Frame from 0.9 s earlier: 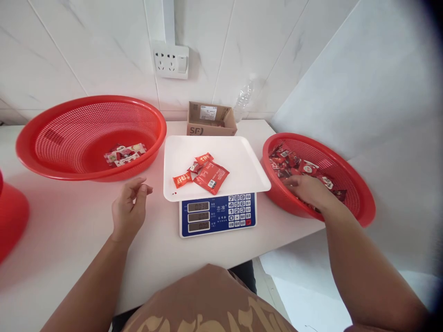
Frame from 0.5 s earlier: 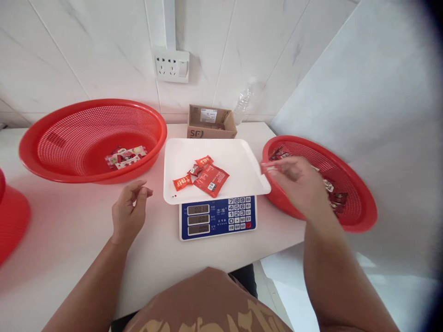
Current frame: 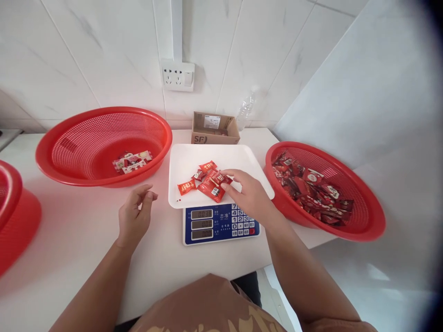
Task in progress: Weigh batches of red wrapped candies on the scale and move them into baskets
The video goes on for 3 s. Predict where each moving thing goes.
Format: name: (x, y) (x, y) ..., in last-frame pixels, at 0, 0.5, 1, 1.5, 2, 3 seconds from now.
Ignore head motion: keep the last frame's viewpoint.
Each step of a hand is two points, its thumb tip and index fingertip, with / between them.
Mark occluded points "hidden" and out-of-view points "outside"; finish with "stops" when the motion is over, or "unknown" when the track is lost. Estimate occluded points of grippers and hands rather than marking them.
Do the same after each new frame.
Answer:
small red wrapped candy: (223, 179) (279, 191) (307, 199) hidden hidden hidden
right hand: (223, 183)/(217, 174) (266, 186)/(261, 176) (294, 194)/(292, 186) (288, 201)/(276, 198) unknown

